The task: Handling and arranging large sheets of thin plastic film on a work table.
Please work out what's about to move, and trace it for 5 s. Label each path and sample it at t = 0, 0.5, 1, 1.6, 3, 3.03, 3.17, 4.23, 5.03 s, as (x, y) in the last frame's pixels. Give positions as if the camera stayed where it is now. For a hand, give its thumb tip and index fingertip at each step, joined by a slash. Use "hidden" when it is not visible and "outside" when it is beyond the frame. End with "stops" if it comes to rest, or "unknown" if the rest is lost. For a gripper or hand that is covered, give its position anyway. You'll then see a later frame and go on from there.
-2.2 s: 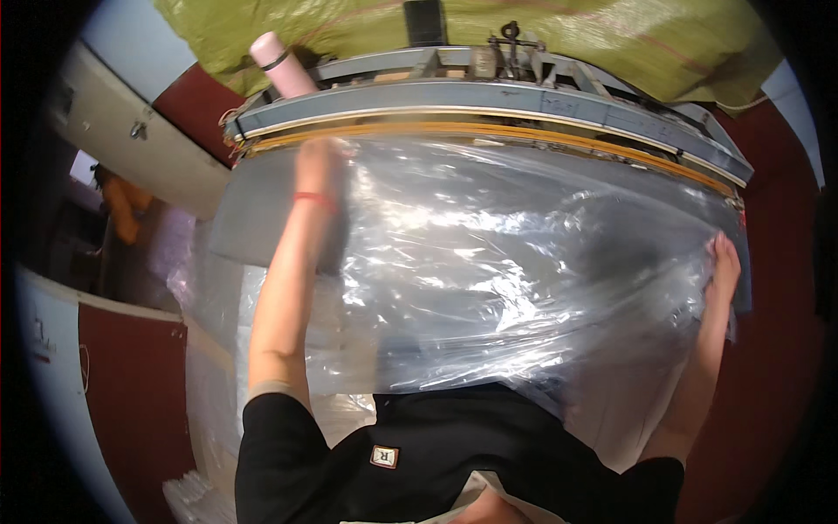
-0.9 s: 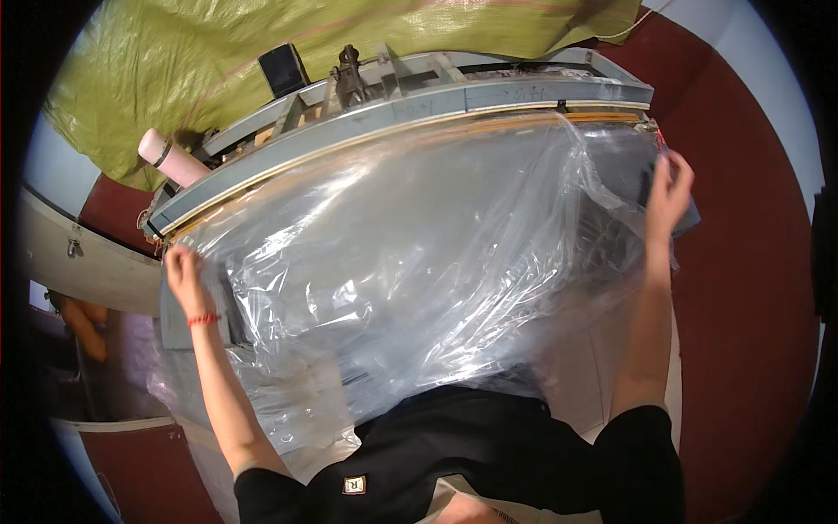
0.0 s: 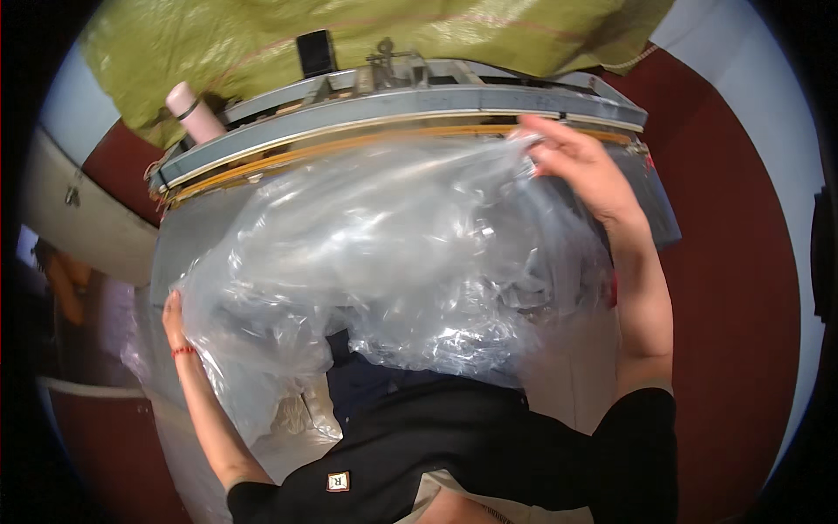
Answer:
large clear plastic sheet: (393, 255) (408, 273) (422, 268) (413, 269) (411, 294) (420, 299) (444, 319) (349, 279) (474, 245)
left hand: (174, 292)/(181, 287) (406, 176)/(375, 89) (374, 136)/(365, 132) (362, 124)/(349, 124) (353, 383)/(384, 368) (351, 391)/(377, 383) (325, 409)/(336, 410) (179, 239)/(169, 227) (606, 350)/(610, 327)
right hand: (545, 147)/(529, 125) (404, 133)/(410, 125) (455, 142)/(443, 129) (422, 116)/(429, 126) (612, 161)/(604, 161) (632, 177)/(627, 174) (698, 231)/(698, 227) (661, 188)/(664, 199) (643, 181)/(638, 188)

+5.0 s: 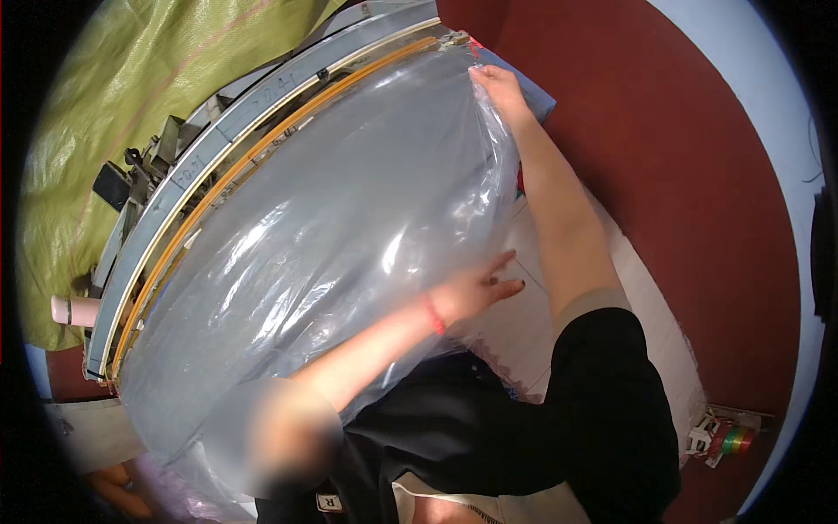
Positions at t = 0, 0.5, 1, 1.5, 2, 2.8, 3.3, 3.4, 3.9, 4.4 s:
large clear plastic sheet: (334, 249) (334, 253) (330, 252) (332, 259) (339, 239) (347, 257) (372, 233) (354, 241) (347, 239) (341, 240)
left hand: (515, 289)/(511, 255) (512, 211)/(503, 198) (468, 157)/(470, 161) (508, 283)/(512, 276) (380, 273)/(376, 240) (498, 253)/(480, 222) (378, 207)/(365, 185) (491, 263)/(463, 219) (495, 214)/(500, 196) (446, 201)/(449, 196)
right hand: (473, 71)/(472, 81) (472, 70)/(479, 79) (482, 67)/(482, 80) (488, 66)/(486, 79) (490, 65)/(491, 79) (483, 62)/(488, 73) (478, 68)/(484, 81) stops

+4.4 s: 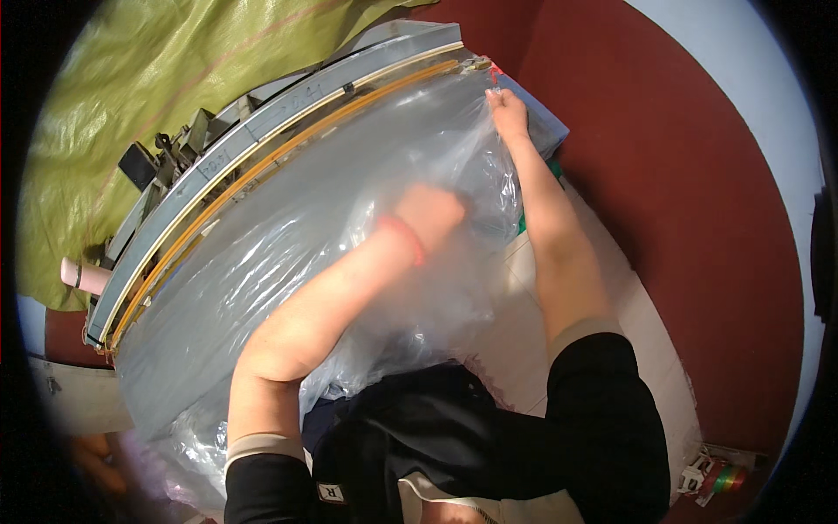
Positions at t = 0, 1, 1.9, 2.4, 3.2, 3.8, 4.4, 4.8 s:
large clear plastic sheet: (347, 249) (357, 264) (266, 323) (221, 377) (256, 347) (270, 330) (245, 344) (302, 301)
thin strip of plastic film: hidden hidden hidden hidden hidden hidden (144, 322) (274, 210)
left hand: (449, 219)/(453, 214) (439, 308)/(442, 306) (244, 431)/(237, 407) (112, 469)/(123, 472) (158, 393)/(141, 379) (150, 342)/(149, 344) (133, 337)/(134, 337) (130, 369)/(134, 374)
right hand: (489, 93)/(496, 103) (484, 92)/(492, 100) (490, 90)/(493, 93) (502, 86)/(505, 94) (522, 95)/(526, 99) (518, 92)/(520, 97) (161, 319)/(163, 309) (193, 196)/(200, 201)

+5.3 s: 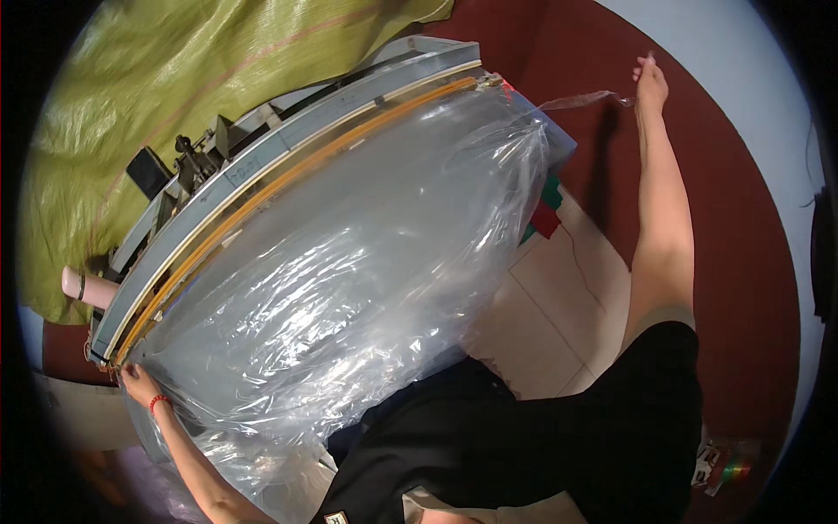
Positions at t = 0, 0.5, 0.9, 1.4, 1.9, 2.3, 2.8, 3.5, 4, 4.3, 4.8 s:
large clear plastic sheet: (347, 282) (399, 271) (399, 271) (392, 269) (374, 274) (391, 276) (323, 335) (313, 345) (310, 335) (323, 303) (318, 290)
thin strip of plastic film: (589, 98) (578, 96) (560, 93) (570, 122) (671, 201) (645, 245) hidden hidden hidden hidden hidden
left hand: (134, 364)/(128, 363) (409, 230)/(413, 207) (456, 212)/(448, 165) (508, 143)/(505, 142) (454, 154)/(428, 121) (332, 257)/(325, 231) (176, 379)/(163, 368) (173, 353)/(169, 357) (176, 340)/(173, 342) (132, 349)/(136, 348) (133, 336)/(136, 341)
right hand: (648, 60)/(638, 62) (469, 179)/(467, 167) (550, 65)/(544, 74) (587, 72)/(582, 73) (588, 133)/(591, 134) (533, 127)/(528, 131) (530, 115)/(532, 116) (552, 125)/(547, 125) (564, 104)/(560, 101) (496, 75)/(498, 80) (445, 88)/(450, 93)

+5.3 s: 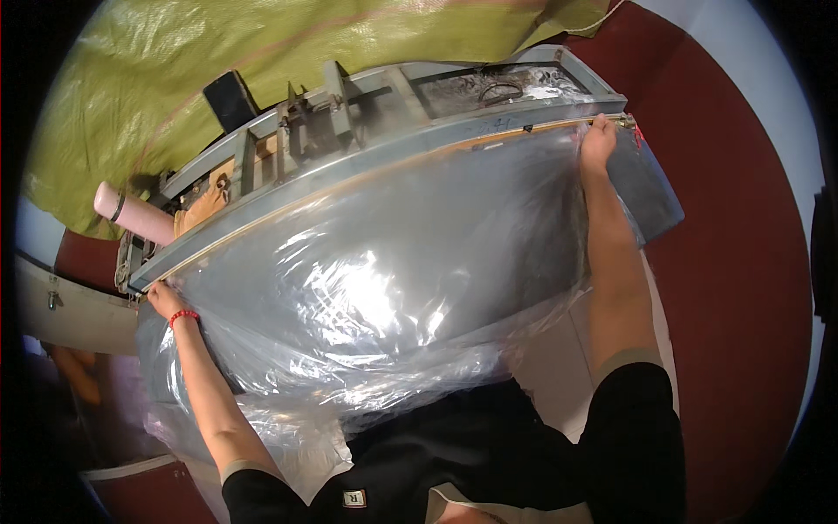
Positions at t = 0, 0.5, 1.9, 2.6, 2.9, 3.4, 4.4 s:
large clear plastic sheet: (386, 282) (375, 321) (265, 400) (386, 320) (465, 305) (424, 311) (386, 320)
left hand: (157, 276)/(164, 274) (183, 316)/(184, 315) (76, 376)/(73, 378) (163, 297)/(152, 291) (496, 292)/(497, 279) (397, 376)/(405, 366) (228, 347)/(214, 324)
right hand: (599, 113)/(593, 119) (678, 160)/(678, 154) (669, 179)/(671, 185) (650, 176)/(657, 185) (647, 177)/(654, 182) (643, 172)/(651, 177) (648, 167)/(654, 173)

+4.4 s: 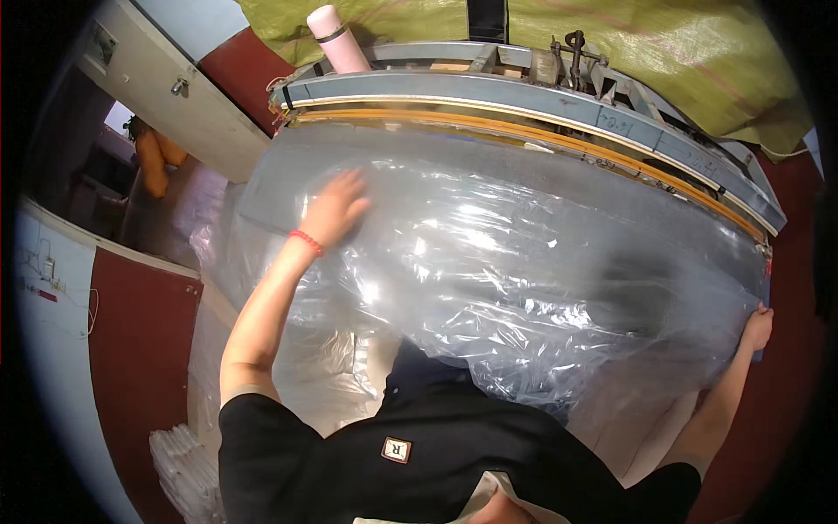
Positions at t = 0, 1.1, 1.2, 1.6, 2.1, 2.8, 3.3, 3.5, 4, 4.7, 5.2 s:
large clear plastic sheet: (504, 282) (539, 268) (543, 260) (547, 258) (545, 266) (484, 303) (512, 331) (438, 304) (485, 270) (563, 284) (580, 302)
left hand: (366, 207)/(366, 181) (330, 124)/(333, 129) (330, 118)/(331, 124) (327, 117)/(326, 121) (337, 126)/(338, 125) (318, 205)/(323, 201) (293, 285)/(299, 275) (196, 198)/(199, 185) (290, 165)/(279, 151) (650, 402)/(674, 364) (369, 212)/(403, 217)
right hand: (764, 302)/(764, 312) (755, 243)/(755, 247) (750, 231)/(749, 237) (752, 231)/(752, 236) (762, 253)/(759, 252) (438, 197)/(442, 186) (783, 327)/(782, 327) (785, 342)/(782, 345) (763, 318)/(766, 325) (760, 310)/(762, 318) (762, 309)/(765, 319)

